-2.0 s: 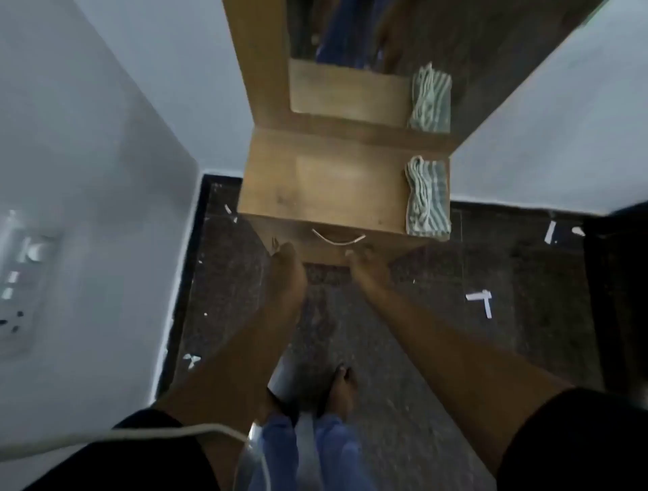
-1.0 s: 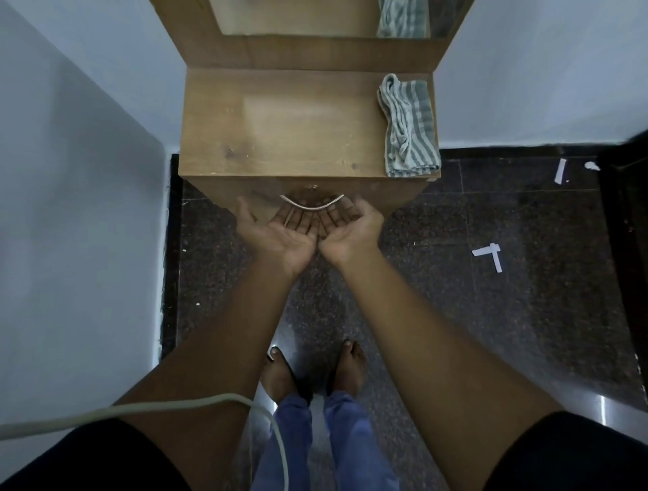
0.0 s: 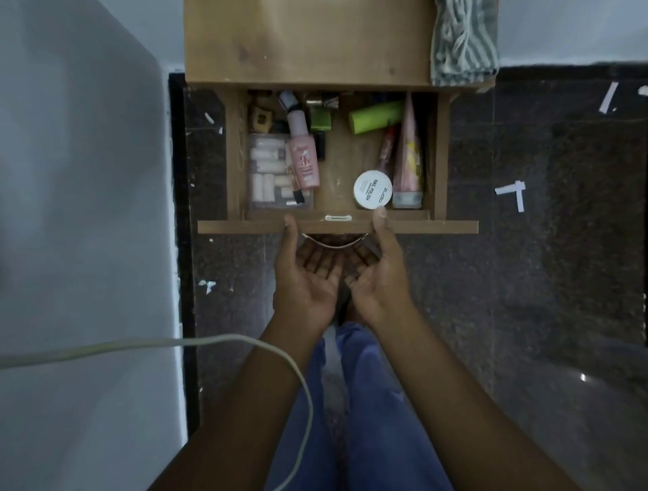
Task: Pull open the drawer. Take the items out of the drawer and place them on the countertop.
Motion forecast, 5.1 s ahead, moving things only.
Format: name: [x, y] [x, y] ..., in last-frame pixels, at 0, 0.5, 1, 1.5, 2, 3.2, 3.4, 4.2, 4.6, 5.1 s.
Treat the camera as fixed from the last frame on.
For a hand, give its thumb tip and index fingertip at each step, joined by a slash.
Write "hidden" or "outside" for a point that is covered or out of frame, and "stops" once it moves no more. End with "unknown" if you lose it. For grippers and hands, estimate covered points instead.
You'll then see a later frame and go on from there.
wooden drawer: [337, 162] [334, 223] stops
pink Vaseline tube: [408, 157] [408, 157] [408, 157] [403, 212] [402, 207] outside outside outside outside outside
pink spray bottle: [303, 152] [303, 152] [303, 152] [303, 152] [303, 152] [303, 152] [303, 152] [303, 152] [303, 152] [307, 203]
left hand: [297, 221]/[325, 230] [303, 289]/[324, 291] [323, 319]/[340, 334] [385, 209]/[381, 193] [409, 194]/[402, 214] outside outside outside [346, 46]/[332, 18] [321, 219]/[297, 196]
right hand: [376, 216]/[353, 219] [367, 285]/[352, 286] [346, 325]/[340, 333] [402, 223]/[409, 198] [416, 191]/[412, 181] outside outside outside [442, 45]/[457, 5] [347, 240]/[348, 213]

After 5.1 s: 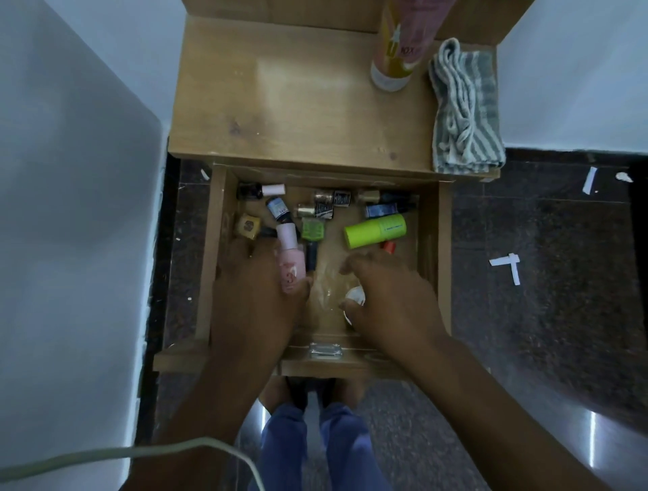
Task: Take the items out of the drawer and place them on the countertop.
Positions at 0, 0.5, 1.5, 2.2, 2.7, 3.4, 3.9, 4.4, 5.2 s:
pink spray bottle: [292, 260] [286, 261] [252, 132] outside outside [277, 19] stops
lime green bottle: [375, 231] [363, 235] [332, 133] [314, 7] outside [314, 20] stops
round white jar: [357, 304] [357, 304] [357, 304] [357, 304] [357, 304] [353, 306] [356, 316] [342, 217] [326, 90]
left hand: [308, 275]/[282, 247] [303, 269]/[273, 252] [285, 158]/[243, 116] [295, 11]/outside [267, 23]/outside [331, 296]/[332, 282] [346, 311]/[339, 305] [328, 221]/[331, 193] [291, 113]/[283, 84]
right hand: [337, 301]/[340, 269] [378, 266]/[371, 222] [327, 161]/[346, 119] [308, 30]/[340, 2] [299, 48]/outside [362, 295]/[369, 286] [367, 314]/[374, 291] [364, 219]/[364, 201] [357, 119]/[361, 88]

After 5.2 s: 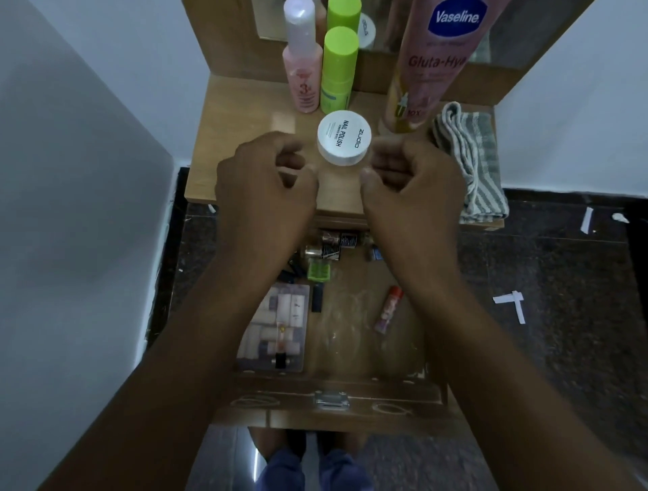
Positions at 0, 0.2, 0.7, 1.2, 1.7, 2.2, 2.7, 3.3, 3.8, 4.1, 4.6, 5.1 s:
clear plastic box of white rolls: [275, 326] [275, 326] [268, 317] [259, 318] [261, 320] [293, 324] [333, 304] [283, 233] [224, 147] [213, 141] [221, 155] [221, 154]
slim lip gloss with black cap: [281, 347] [281, 347] [281, 347] [281, 347] [281, 347] [260, 340] [269, 327] [266, 332] stops
left hand: [309, 163]/[302, 137] [280, 240]/[288, 220] [268, 334]/[262, 313] [266, 341]/[265, 310] [280, 348]/[271, 346] [273, 328]/[267, 339] [269, 324]/[265, 333] [222, 253]/[231, 231] [202, 172]/[180, 133] [194, 169]/[171, 130] [198, 183]/[179, 149] [213, 192]/[183, 153]
right hand: [370, 171]/[374, 144] [341, 250]/[335, 242] [298, 329]/[301, 321] [285, 333]/[291, 321] [273, 334]/[287, 322] [312, 327]/[318, 316] [364, 309]/[362, 292] [328, 240]/[327, 223] [265, 160]/[270, 140] [237, 181]/[256, 141] [235, 200]/[255, 153] [253, 204]/[258, 167]

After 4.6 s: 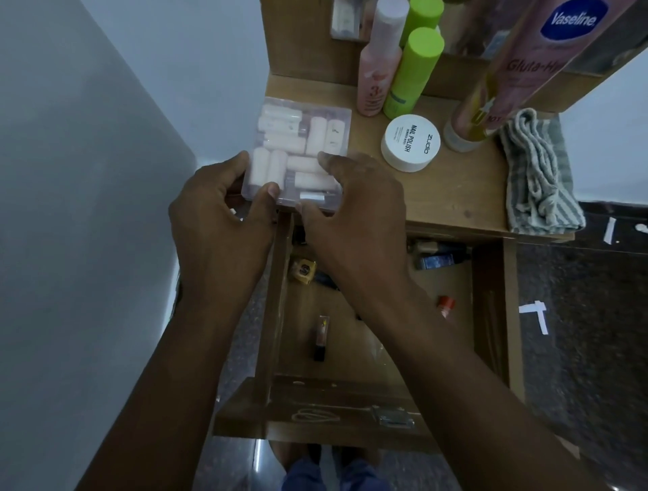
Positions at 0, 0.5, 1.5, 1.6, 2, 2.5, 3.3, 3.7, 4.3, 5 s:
clear plastic box of white rolls: [299, 154] [298, 152] [312, 116] stops
red and pink lip balm: [444, 307] [444, 307] [444, 307] [444, 307] [444, 307] [441, 331] [469, 266] [423, 162] [373, 96] [371, 107]
green nail polish bottle: [387, 302] [387, 302] [387, 302] [387, 302] [387, 302] [404, 300] [450, 298] [383, 199] [324, 157] [317, 161]
left hand: [270, 182]/[252, 145] [284, 193]/[254, 150] [290, 181]/[273, 133] [326, 224]/[328, 191] [363, 304]/[366, 284] [355, 324]/[384, 296] [389, 280]/[400, 258] [331, 179]/[334, 152] [293, 151]/[305, 111] [302, 167]/[301, 117]
right hand: [306, 201]/[327, 152] [323, 206]/[331, 167] [355, 190]/[356, 155] [381, 232]/[383, 205] [445, 328]/[439, 319] [438, 335]/[429, 320] [456, 257]/[454, 256] [420, 151]/[414, 166] [372, 107]/[374, 117] [391, 165]/[415, 135]

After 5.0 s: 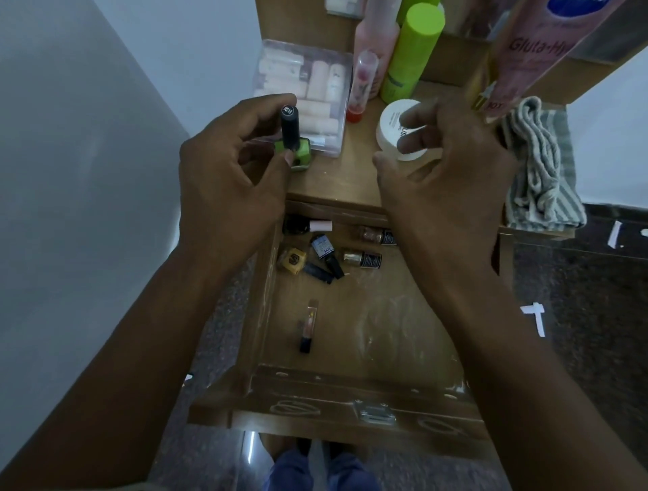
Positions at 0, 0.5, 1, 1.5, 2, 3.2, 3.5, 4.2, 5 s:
green nail polish bottle: [294, 142] [281, 139] [269, 141] stops
slim lip gloss with black cap: [309, 326] [309, 326] [309, 326] hidden hidden [317, 162] [312, 152] [304, 145] [308, 152]
yellow nail polish bottle: [300, 263] [300, 263] [300, 263] [291, 262] [304, 273] [350, 143] [348, 145] [342, 149] [355, 155]
dark nail polish bottle with silver cap: [362, 259] [362, 259] [362, 259] [362, 259] [362, 259] [362, 259] [362, 259] [362, 259] [349, 368]
left hand: [287, 152]/[286, 98] [273, 160]/[283, 108] [254, 168]/[225, 131] [309, 330]/[309, 312] [313, 332]/[313, 321] [327, 162]/[316, 137] [325, 159]/[305, 125] [307, 161]/[285, 104] [361, 367]/[355, 348]
right hand: [381, 152]/[406, 121] [313, 173]/[313, 156] [325, 173]/[327, 158] [313, 285]/[309, 269] [321, 279]/[318, 270] [340, 137]/[349, 129] [340, 145]/[348, 127] [339, 167]/[345, 138] [325, 267]/[331, 255]

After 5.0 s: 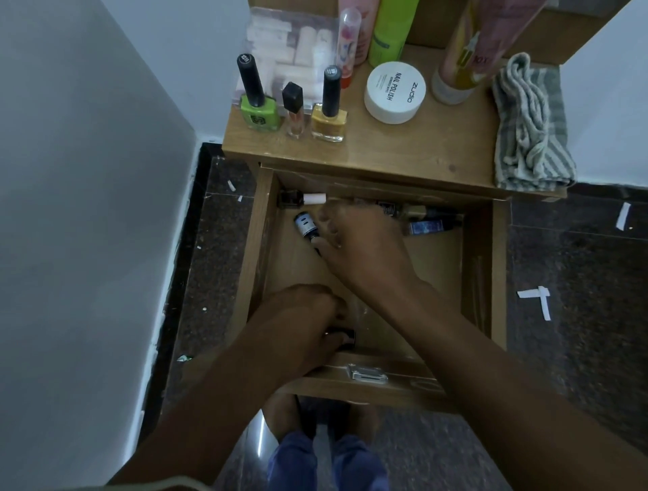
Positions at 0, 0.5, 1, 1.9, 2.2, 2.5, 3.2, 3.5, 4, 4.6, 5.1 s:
light blue nail polish bottle with black cap: [308, 228] [303, 236] [371, 225] [410, 104] [401, 106] [399, 107] [381, 115] [367, 110] [355, 106] stops
dark nail polish bottle with silver cap: [341, 337] [328, 335] [333, 275] [396, 98] [390, 96] [395, 102] [365, 92] stops
black nail polish bottle with white cap: [303, 198] [303, 198] [303, 198] hidden hidden hidden hidden hidden hidden [312, 197] [320, 233]
glitter nail polish bottle with copper cap: [385, 209] [385, 209] [385, 209] [385, 209] [385, 209] [385, 209] [385, 209] [385, 209] [385, 209] [364, 205] [360, 226]
left hand: [351, 333]/[346, 316] [328, 338]/[332, 321] [329, 283]/[342, 260] [381, 115]/[377, 87] [371, 120]/[362, 64] [368, 132]/[362, 62] [360, 159]/[359, 122] [351, 158]/[348, 120] [336, 179]/[344, 141] [310, 221]/[313, 185] [302, 243]/[317, 238]
right hand: [314, 235]/[320, 223] [300, 237]/[310, 227] [353, 227]/[366, 210] [392, 120]/[398, 108] [388, 123]/[396, 104] [386, 128]/[396, 104] [380, 131]/[385, 118] [371, 129]/[371, 118] [381, 131]/[389, 112] [386, 235]/[376, 219] [373, 244]/[377, 228]

